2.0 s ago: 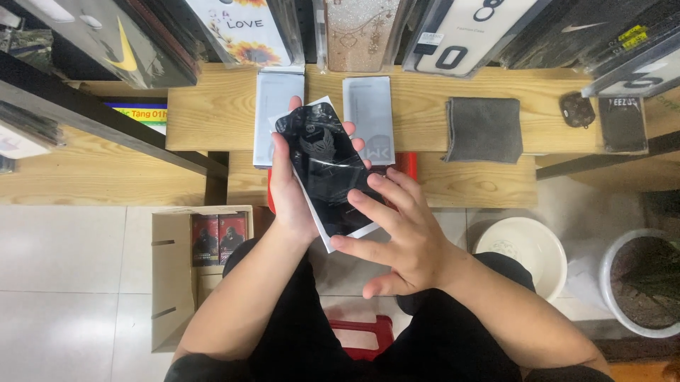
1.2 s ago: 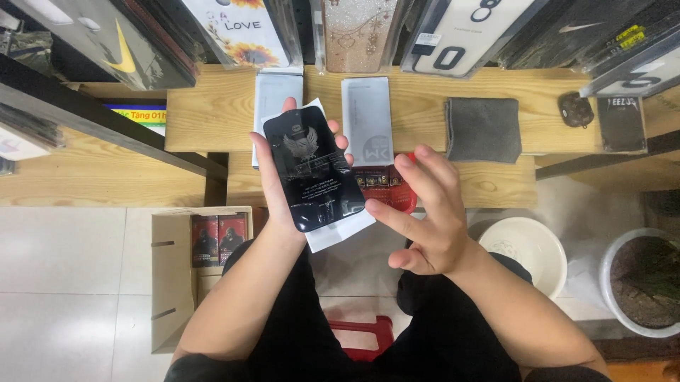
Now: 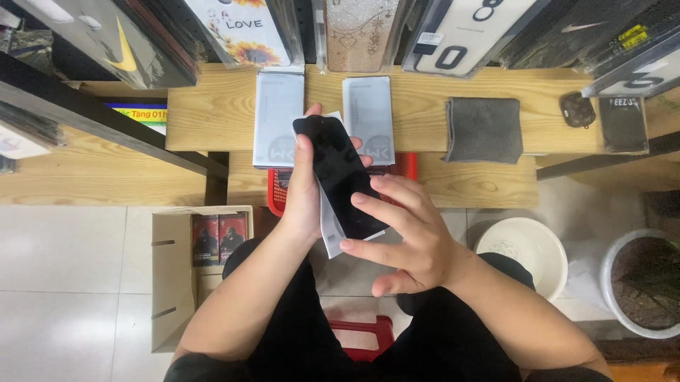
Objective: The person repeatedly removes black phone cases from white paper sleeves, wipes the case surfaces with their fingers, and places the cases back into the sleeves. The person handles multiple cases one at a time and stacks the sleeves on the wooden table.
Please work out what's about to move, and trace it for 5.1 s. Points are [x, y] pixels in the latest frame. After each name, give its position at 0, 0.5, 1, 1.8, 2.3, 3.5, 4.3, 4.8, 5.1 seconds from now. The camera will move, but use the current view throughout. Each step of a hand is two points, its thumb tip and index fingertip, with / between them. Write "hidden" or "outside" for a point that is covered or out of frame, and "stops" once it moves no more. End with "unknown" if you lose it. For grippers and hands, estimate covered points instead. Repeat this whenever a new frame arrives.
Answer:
black glass screen protector: [340, 177] [376, 207] [386, 218] [387, 197] [389, 194] [424, 196] [430, 202] [431, 195] [430, 194]
white paper sleeve: [329, 218] [355, 218] [363, 218] [373, 194] [373, 194] [353, 187] stops
left hand: [295, 135]/[319, 109] [353, 166]/[374, 126] [391, 204]/[397, 139] [410, 214]/[389, 136] [416, 228]/[384, 128] [390, 197]/[356, 118] [382, 180]/[360, 124] [387, 181]/[364, 125] [388, 183]/[366, 125]
right hand: [375, 305]/[341, 252] [383, 255]/[355, 207] [400, 242]/[372, 189] [387, 196]/[391, 138] [388, 201]/[399, 139] [474, 153]/[439, 116] [487, 161]/[429, 128] [491, 149]/[433, 123] [490, 155]/[433, 125]

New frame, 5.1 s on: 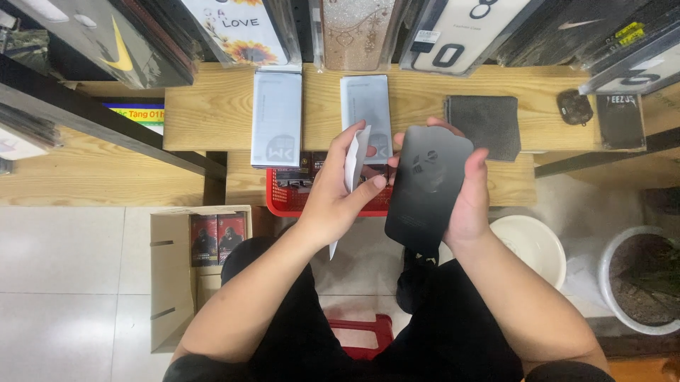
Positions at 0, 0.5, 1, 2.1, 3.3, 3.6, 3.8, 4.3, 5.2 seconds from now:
black glass screen protector: [427, 191] [427, 191] [427, 192] [427, 192] [426, 189] [426, 189] [420, 190] [406, 185] [417, 174]
white paper sleeve: [352, 183] [352, 183] [353, 183] [355, 183] [356, 185] [356, 185] [357, 185] [369, 185] [386, 191]
left hand: [385, 180]/[363, 123] [384, 180]/[363, 125] [385, 180]/[364, 125] [386, 181]/[366, 127] [388, 180]/[368, 130] [389, 182]/[370, 131] [389, 182]/[369, 132] [401, 190]/[384, 134] [415, 215]/[402, 147]
right hand: [486, 151]/[430, 122] [488, 161]/[430, 126] [488, 166]/[428, 129] [481, 169]/[424, 131] [477, 156]/[424, 128] [480, 156]/[430, 124] [471, 159]/[430, 123] [430, 183]/[431, 124] [410, 183]/[434, 119]

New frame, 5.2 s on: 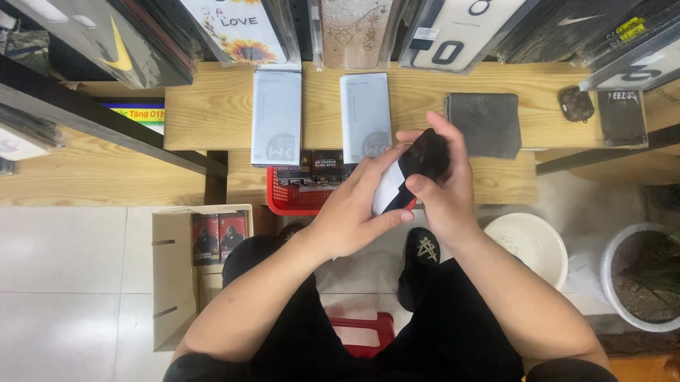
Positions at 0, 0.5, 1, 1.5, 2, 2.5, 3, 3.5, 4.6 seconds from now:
black glass screen protector: [416, 172] [418, 175] [422, 187] [430, 195] [437, 193] [467, 162] [455, 158] [448, 160] [450, 161]
white paper sleeve: [386, 189] [380, 175] [380, 166] [372, 174] [372, 201] [378, 191] [377, 184] [371, 187] [376, 190]
left hand: [415, 213]/[402, 145] [388, 179]/[397, 137] [371, 164]/[375, 173] [376, 172]/[381, 171] [378, 174]/[390, 161] [380, 175]/[387, 174] [377, 177]/[385, 174] [380, 179]/[388, 177] [383, 181]/[390, 180]
right hand: [410, 180]/[434, 117] [415, 180]/[447, 112] [407, 194]/[434, 132] [450, 196]/[444, 130] [483, 171]/[456, 123] [558, 126]/[514, 106] [544, 119]/[508, 111] [529, 116]/[499, 114] [528, 111]/[496, 118]

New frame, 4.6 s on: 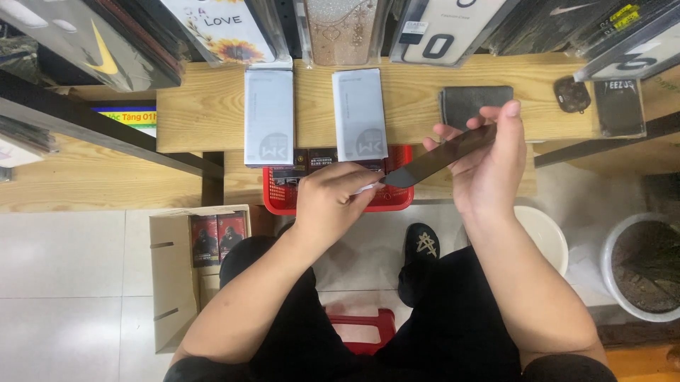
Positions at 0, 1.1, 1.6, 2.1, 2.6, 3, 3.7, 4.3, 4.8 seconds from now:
black glass screen protector: [442, 157] [441, 157] [439, 157] [397, 158] [378, 155] hidden hidden hidden hidden
white paper sleeve: [369, 188] [377, 190] [386, 181] [359, 211] [359, 210] [364, 203] [371, 200] [374, 198] [374, 205]
left hand: [375, 179]/[382, 178] [386, 190]/[390, 181] [386, 185]/[394, 177] [369, 171]/[379, 171] [359, 158]/[372, 161] [352, 150]/[367, 152] [361, 160]/[367, 140] [386, 180]/[382, 165] [388, 179]/[385, 168]
right hand: [519, 104]/[488, 112] [492, 113]/[496, 112] [483, 112]/[496, 111] [433, 132]/[438, 103] [378, 176]/[374, 143] [377, 182]/[377, 149] [383, 179]/[386, 150] stops

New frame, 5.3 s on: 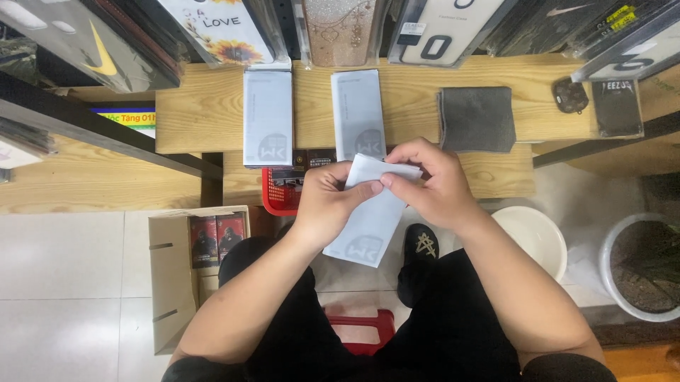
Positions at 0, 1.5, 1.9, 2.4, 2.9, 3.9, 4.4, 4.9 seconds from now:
white paper sleeve: [371, 210] [374, 204] [374, 210] [341, 193] [319, 138] [269, 107] [271, 106] [266, 123]
left hand: [388, 182]/[386, 173] [372, 167]/[363, 183] [380, 173]/[373, 190] [297, 131]/[307, 152] [320, 142]/[291, 97] [291, 135]/[256, 101] [296, 125]/[260, 92] [368, 162]/[348, 129]
right hand: [386, 180]/[388, 163] [398, 162]/[389, 182] [407, 151]/[395, 164] [342, 224]/[337, 227] [368, 188]/[371, 188] [375, 202]/[372, 204] [386, 181]/[383, 181] [376, 144]/[383, 124]

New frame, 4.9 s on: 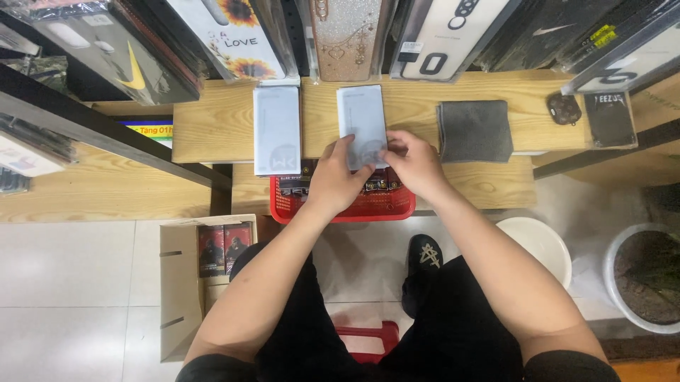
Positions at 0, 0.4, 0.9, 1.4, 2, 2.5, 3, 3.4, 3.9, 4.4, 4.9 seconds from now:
white paper sleeve: [362, 127] [363, 127] [364, 131] [352, 230] [356, 232] [355, 233] [391, 281] [399, 292] [405, 308] [383, 320] [332, 264]
black glass screen protector: hidden hidden hidden hidden hidden [353, 159] [409, 215] [421, 224] [457, 204] [399, 248] [369, 259]
left hand: [371, 168]/[352, 138] [372, 166]/[355, 141] [365, 153]/[336, 128] [303, 186]/[391, 178] [310, 200]/[392, 189] [316, 204]/[398, 208] [373, 243]/[434, 256] [392, 270]/[443, 280] [403, 294]/[451, 308] [365, 236]/[438, 267] [330, 205]/[402, 223]
right hand: [379, 152]/[385, 134] [381, 151]/[387, 134] [376, 158]/[372, 156] [357, 255]/[353, 267] [348, 268]/[362, 287] [350, 262]/[346, 255] [451, 236]/[388, 186] [463, 226]/[404, 196] [539, 160]/[481, 143] [454, 183]/[405, 176] [411, 225]/[385, 185]

